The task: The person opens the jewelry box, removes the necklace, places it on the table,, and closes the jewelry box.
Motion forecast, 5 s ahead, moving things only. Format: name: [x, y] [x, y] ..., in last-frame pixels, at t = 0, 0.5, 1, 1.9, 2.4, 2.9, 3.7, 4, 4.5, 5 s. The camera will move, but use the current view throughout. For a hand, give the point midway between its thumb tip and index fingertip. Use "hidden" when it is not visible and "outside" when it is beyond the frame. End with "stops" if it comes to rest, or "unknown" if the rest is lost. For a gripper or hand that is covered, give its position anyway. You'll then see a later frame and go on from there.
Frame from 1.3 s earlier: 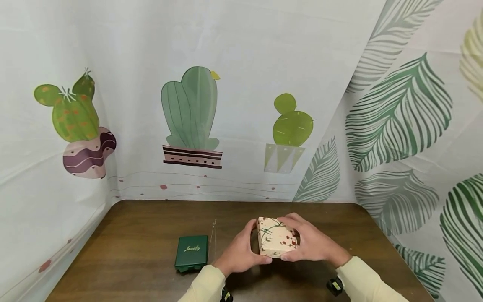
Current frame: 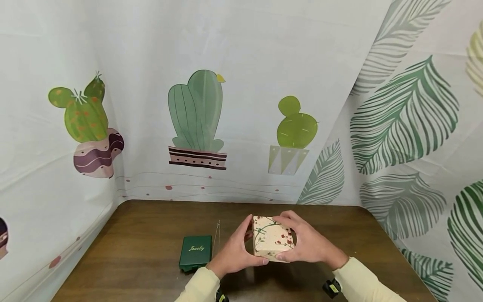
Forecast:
floral jewelry box lid: [272, 235] [270, 233] [269, 231] [276, 229] [281, 229] [286, 229] [293, 227] [296, 226] [300, 226] [300, 227]
cream jewelry box base: [272, 258] [270, 257] [266, 255] [260, 240] [258, 238] stops
right hand: [275, 239] [272, 237] [272, 234] [280, 232] [283, 232] [288, 232] [296, 230] [299, 230] [303, 231] [303, 231]

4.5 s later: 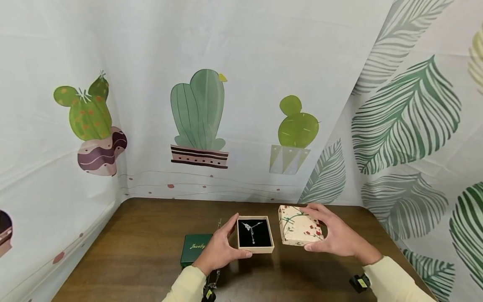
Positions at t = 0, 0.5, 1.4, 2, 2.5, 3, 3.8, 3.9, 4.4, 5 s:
cream jewelry box base: [254, 234] [256, 236] [259, 245] [259, 249] [259, 251] stops
black foam insert: [254, 233] [255, 236] [258, 244] [259, 248] [258, 250] stops
silver pendant necklace: [251, 229] [252, 231] [255, 240] [256, 244] [255, 246] stops
left hand: [247, 233] [248, 234] [252, 243] [252, 246] [252, 248] [252, 251] stops

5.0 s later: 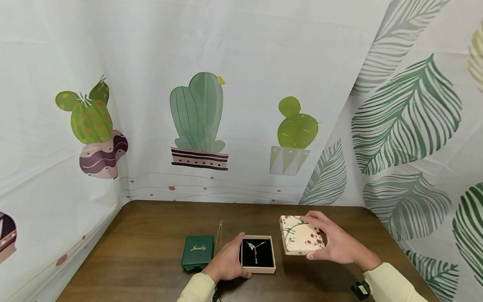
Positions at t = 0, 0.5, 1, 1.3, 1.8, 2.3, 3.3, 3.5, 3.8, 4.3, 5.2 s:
floral jewelry box lid: [302, 235] [303, 236] [303, 240] [302, 242] [302, 246] [301, 248] stops

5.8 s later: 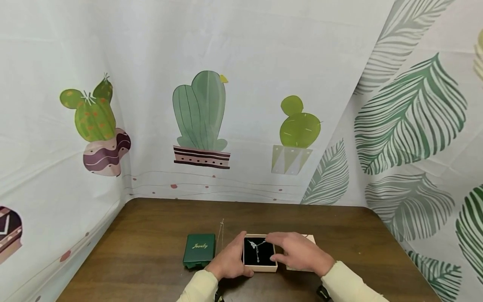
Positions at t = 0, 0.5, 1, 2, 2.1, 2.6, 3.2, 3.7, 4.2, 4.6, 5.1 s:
right hand: [270, 249] [259, 258] [258, 252] [256, 240] [257, 239] [258, 240] [259, 244] [266, 229] [271, 241] stops

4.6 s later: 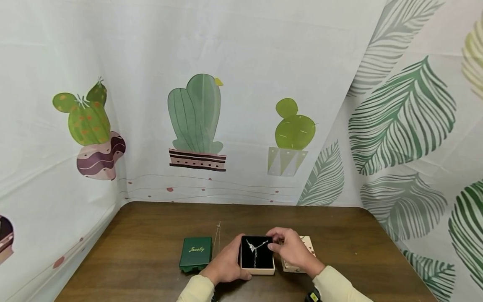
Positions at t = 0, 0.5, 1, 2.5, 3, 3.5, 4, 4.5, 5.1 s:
black foam insert: [257, 253] [256, 251] [256, 243] [259, 235] [260, 238] [262, 241] [261, 243] [260, 245] [259, 247]
silver pendant necklace: [254, 249] [254, 248] [255, 239] [257, 231] [261, 231] [266, 223] [266, 218] [267, 216] [269, 213]
left hand: [252, 258] [252, 259] [251, 257] [253, 238] [255, 240] [255, 244] [253, 245] stops
right hand: [268, 242] [268, 240] [270, 233] [256, 230] [261, 227] [265, 218] [267, 214] [268, 211] [270, 205]

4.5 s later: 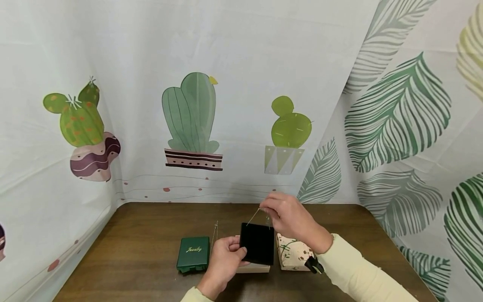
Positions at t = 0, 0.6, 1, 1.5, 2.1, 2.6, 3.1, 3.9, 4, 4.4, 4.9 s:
black foam insert: [257, 244] [257, 246] [257, 247] [258, 248] [258, 253] [259, 256] [257, 256] [248, 252] [246, 251] [242, 250] [240, 249]
silver pendant necklace: [264, 215] [265, 212] [267, 210] [268, 208] [272, 205] [277, 202] [278, 199] [280, 193] [279, 196] [279, 203] [278, 211]
left hand: [248, 246] [246, 246] [249, 248] [246, 248] [249, 252] [250, 256] [246, 256] [237, 252] [234, 251] [230, 251] [228, 251]
right hand: [265, 210] [266, 204] [268, 200] [269, 196] [274, 188] [280, 183] [282, 181] [284, 177] [284, 178] [284, 188] [282, 192]

